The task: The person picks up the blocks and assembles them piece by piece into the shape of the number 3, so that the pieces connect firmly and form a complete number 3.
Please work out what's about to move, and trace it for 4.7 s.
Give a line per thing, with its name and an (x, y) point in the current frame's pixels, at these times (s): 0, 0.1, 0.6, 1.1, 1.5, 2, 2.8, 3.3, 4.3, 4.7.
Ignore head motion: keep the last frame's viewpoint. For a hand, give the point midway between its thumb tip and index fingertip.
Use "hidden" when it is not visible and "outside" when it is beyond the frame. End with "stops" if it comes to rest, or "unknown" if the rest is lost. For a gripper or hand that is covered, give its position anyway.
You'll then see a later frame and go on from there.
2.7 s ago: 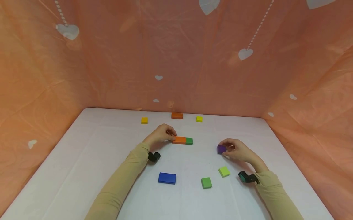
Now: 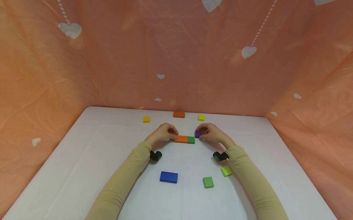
right hand: (196, 135) (195, 135) (194, 135) (195, 135) (194, 135) (194, 135) (193, 134) (193, 134) (199, 133) (208, 134)

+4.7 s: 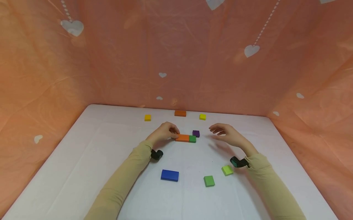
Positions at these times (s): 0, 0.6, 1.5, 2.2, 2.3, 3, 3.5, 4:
right hand: (209, 133) (222, 144) (227, 159) (225, 167) stops

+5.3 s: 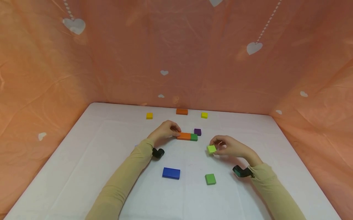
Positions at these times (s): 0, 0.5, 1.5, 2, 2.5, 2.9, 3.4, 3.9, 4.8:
lime green square block: (211, 149) (206, 146) (200, 145) stops
right hand: (210, 150) (204, 147) (199, 146) stops

